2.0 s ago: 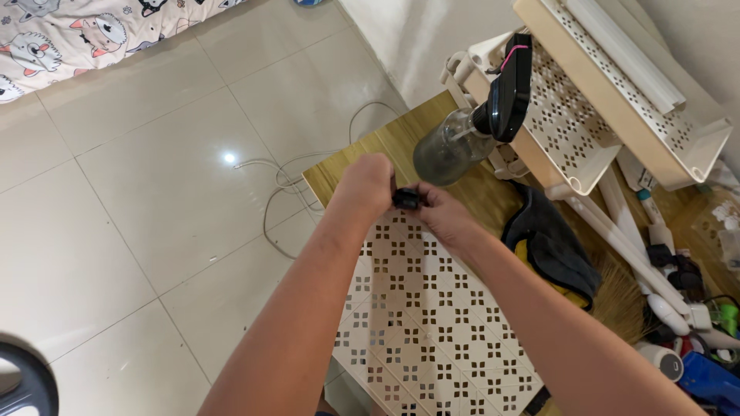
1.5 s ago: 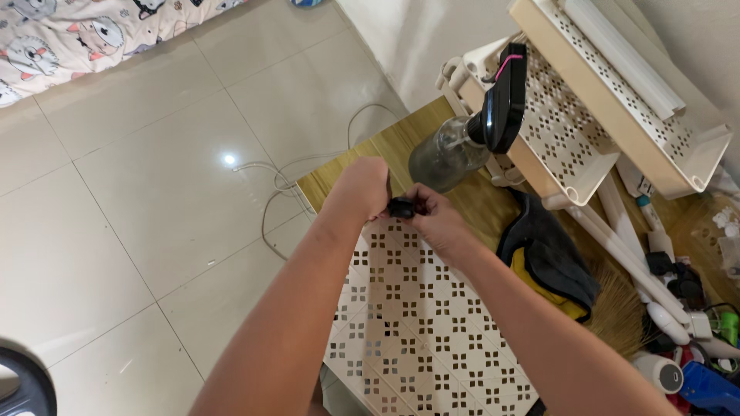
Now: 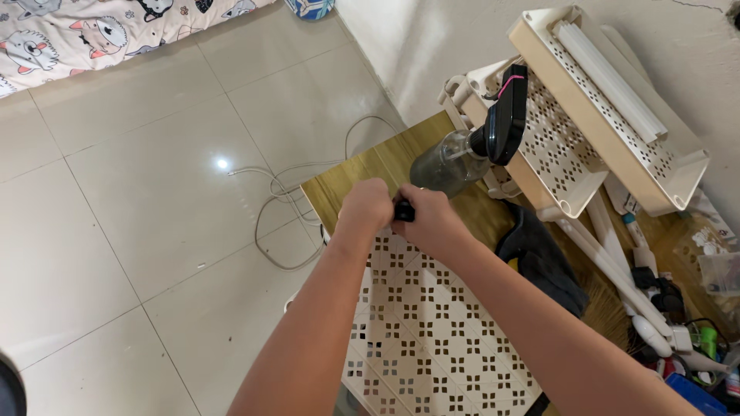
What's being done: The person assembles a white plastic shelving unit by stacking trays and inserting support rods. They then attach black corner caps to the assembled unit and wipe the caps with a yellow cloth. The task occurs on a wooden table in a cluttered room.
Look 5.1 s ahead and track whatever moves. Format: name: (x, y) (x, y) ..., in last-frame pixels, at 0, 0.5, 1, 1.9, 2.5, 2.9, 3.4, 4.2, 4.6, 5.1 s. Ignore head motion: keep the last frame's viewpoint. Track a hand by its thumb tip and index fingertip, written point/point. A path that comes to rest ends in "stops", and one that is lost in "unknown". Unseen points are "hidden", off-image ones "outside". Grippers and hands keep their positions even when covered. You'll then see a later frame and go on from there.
white perforated plastic tray: (419, 329) (414, 327) (402, 313) (384, 280) (361, 288) (332, 285) (325, 302) (328, 281) (355, 285) (384, 315)
black caster wheel: (404, 211) (402, 202) (422, 195) (512, 79) (463, 77) (443, 103) (439, 110) (407, 121) (391, 176) (336, 169)
left hand: (380, 206)/(379, 202) (384, 232)/(378, 209) (394, 178)/(388, 190) (470, 20)/(404, 42) (417, 26)/(365, 22) (386, 48)/(350, 65) (417, 52)/(365, 78) (390, 88)/(334, 122) (397, 156)/(396, 70) (347, 191)/(360, 149)
right hand: (393, 223)/(398, 205) (407, 214)/(401, 192) (424, 223)/(424, 181) (498, 68)/(513, 60) (419, 61)/(433, 71) (407, 136)/(440, 86) (415, 94)/(429, 87) (394, 190)/(413, 115) (384, 174)/(399, 128) (364, 179)/(386, 130)

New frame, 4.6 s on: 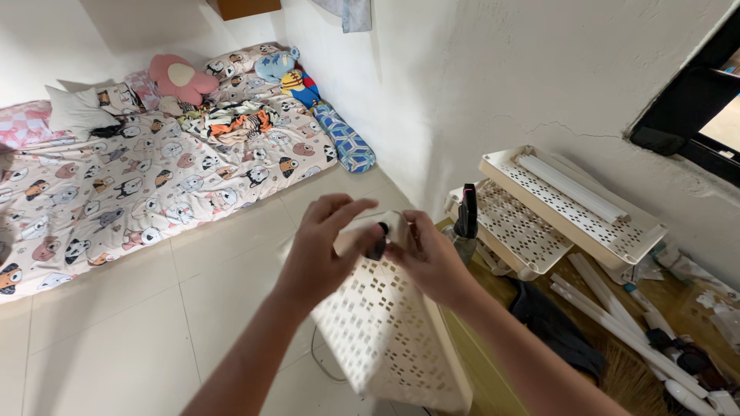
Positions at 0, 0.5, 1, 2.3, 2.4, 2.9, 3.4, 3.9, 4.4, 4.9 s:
white perforated plastic tray: (379, 324) (397, 338) (398, 335) (392, 334) (392, 336) (385, 331) (351, 308) (349, 311) (337, 299) (335, 294)
black caster wheel: (377, 242) (357, 244) (360, 235) (394, 264) (404, 270) (397, 310) (384, 280) (375, 275) (367, 238) (315, 229)
left hand: (378, 233)/(373, 201) (363, 256)/(366, 234) (374, 236)/(366, 220) (378, 253)/(384, 228) (382, 261)/(382, 236) (386, 281)/(395, 251) (382, 257)/(382, 223) (371, 252)/(371, 220) (356, 214)/(360, 196) (309, 201)/(316, 193)
right hand: (388, 251)/(398, 226) (375, 252)/(388, 227) (380, 243)/(385, 224) (424, 262)/(423, 275) (416, 258)/(410, 250) (411, 289)/(406, 250) (395, 262)/(399, 249) (380, 253)/(378, 230) (383, 220)/(369, 197) (370, 271)/(376, 243)

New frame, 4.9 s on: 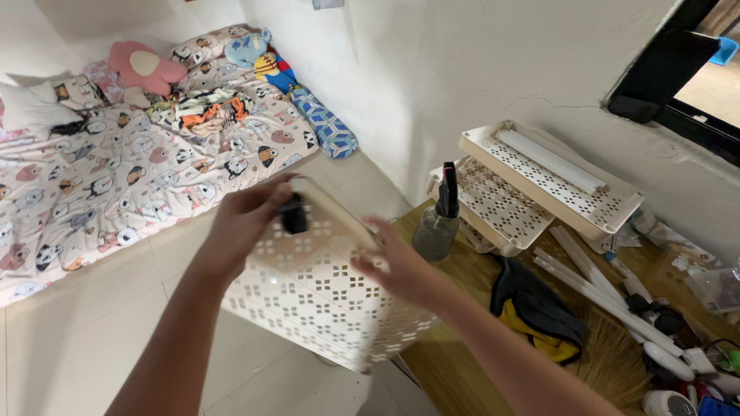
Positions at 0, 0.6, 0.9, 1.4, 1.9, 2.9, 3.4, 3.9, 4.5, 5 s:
white perforated plastic tray: (321, 280) (404, 352) (416, 363) (425, 350) (415, 335) (447, 353) (442, 359) (430, 368) (408, 381) (413, 379)
black caster wheel: (294, 215) (336, 264) (358, 289) (391, 286) (353, 318) (339, 336) stops
black caster wheel: (637, 304) (637, 304) (637, 304) (637, 304) (637, 304) (634, 291) (618, 269) (482, 293) (473, 312) (477, 299)
yellow and dark grey cloth: (538, 312) (538, 312) (538, 312) (538, 312) (555, 276) (559, 281) stops
left hand: (286, 187)/(294, 178) (335, 254)/(334, 239) (425, 321)/(423, 280) (436, 317)/(424, 285) (413, 283)/(396, 270) (473, 327)/(486, 286) (465, 337)/(476, 293) (450, 352)/(460, 311) (466, 318)/(440, 285) (460, 303)/(446, 281)
right hand: (356, 254)/(360, 225) (420, 298)/(426, 290) (429, 304)/(436, 294) (506, 305)/(509, 280) (527, 297)/(531, 276) (642, 301)/(633, 279) (626, 261)/(625, 256) (481, 291)/(481, 287) (474, 316)/(469, 296) (465, 296)/(469, 290)

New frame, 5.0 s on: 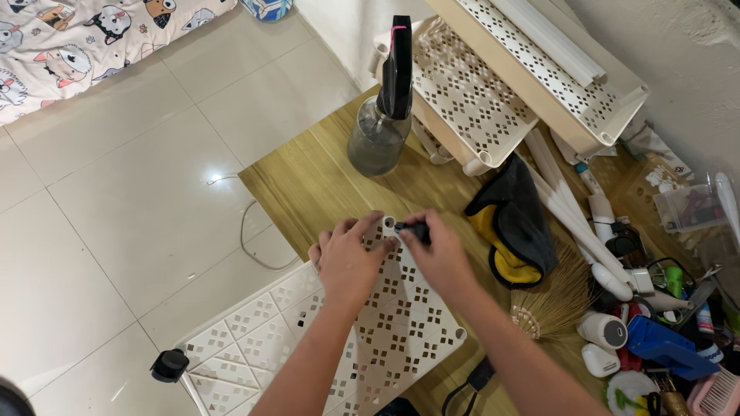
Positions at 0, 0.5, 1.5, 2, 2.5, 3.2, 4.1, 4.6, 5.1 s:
black caster wheel: (416, 232) (419, 230) (409, 219) (404, 220) (404, 221) (405, 220) (416, 215) (424, 213) (423, 216)
left hand: (394, 243)/(381, 215) (382, 228)/(385, 218) (384, 231)/(387, 225) (388, 231)/(388, 223) (386, 230)/(387, 223) (409, 231)/(400, 208) (416, 233)/(409, 204) (430, 230)/(419, 200) (431, 229)/(417, 201)
right hand: (401, 233)/(408, 225) (422, 212)/(411, 214) (407, 229)/(407, 211) (404, 220)/(398, 212) (396, 246)/(391, 204) (411, 235)/(407, 198) (415, 229)/(428, 206) (426, 228)/(436, 203) (429, 227)/(434, 211)

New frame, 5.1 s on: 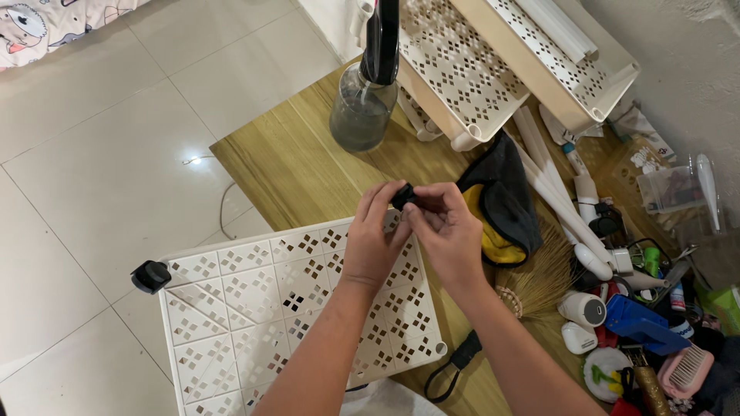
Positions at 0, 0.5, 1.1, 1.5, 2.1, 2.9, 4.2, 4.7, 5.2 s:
black caster wheel: (404, 196) (405, 196) (403, 196) (436, 187) (425, 189) hidden (267, 214) (269, 220) (263, 219)
yellow and dark grey cloth: (501, 202) (501, 202) (501, 202) (501, 202) (484, 194) (368, 219) (331, 229) (315, 245) (315, 252)
left hand: (411, 211)/(398, 182) (408, 214)/(401, 181) (410, 208)/(399, 180) (442, 201)/(433, 173) (434, 204)/(429, 171) (352, 201)/(353, 162) (284, 235)/(269, 192) (288, 233)/(270, 196) (282, 230)/(266, 185)
right hand: (410, 209)/(415, 193) (410, 208)/(414, 204) (427, 193)/(415, 190) (468, 202)/(453, 201) (482, 217)/(497, 206) (377, 176)/(384, 189) (341, 179)/(337, 179) (304, 189)/(310, 195) (295, 208)/(309, 203)

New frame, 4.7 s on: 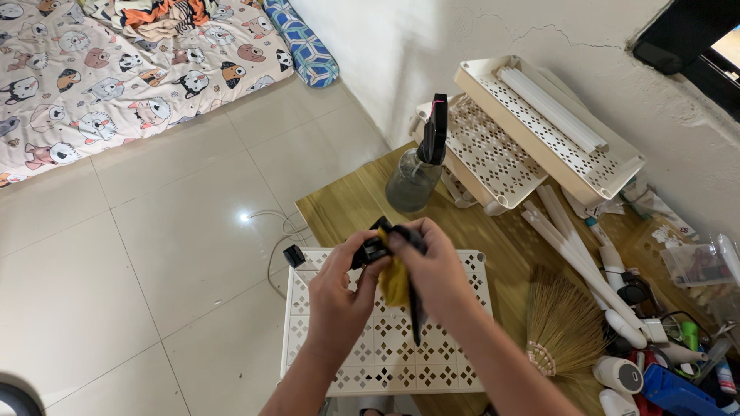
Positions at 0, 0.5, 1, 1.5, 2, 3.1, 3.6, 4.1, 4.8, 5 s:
black caster wheel: (370, 251) (365, 251) (365, 235) (370, 230) hidden (375, 239) (369, 243) (373, 243) (373, 235) (387, 238)
yellow and dark grey cloth: (399, 273) (403, 275) (410, 236) (405, 260) (384, 222) (402, 264) (390, 268) (398, 274) (394, 268) (394, 267)
left hand: (383, 261)/(373, 233) (376, 260)/(370, 225) (379, 241)/(374, 208) (379, 245)/(378, 215) (366, 254)/(378, 220) (369, 258)/(368, 222) (367, 256)/(373, 229) (368, 256)/(377, 227) (365, 251)/(381, 219) (370, 250)/(383, 221)
right hand: (391, 231)/(393, 236) (388, 243)/(395, 240) (400, 227)/(403, 221) (402, 217)/(410, 218) (376, 231)/(389, 230) (431, 233)/(438, 228) (398, 227)/(397, 222) (410, 226)/(410, 228) (411, 220)/(414, 220) (416, 220)/(420, 222)

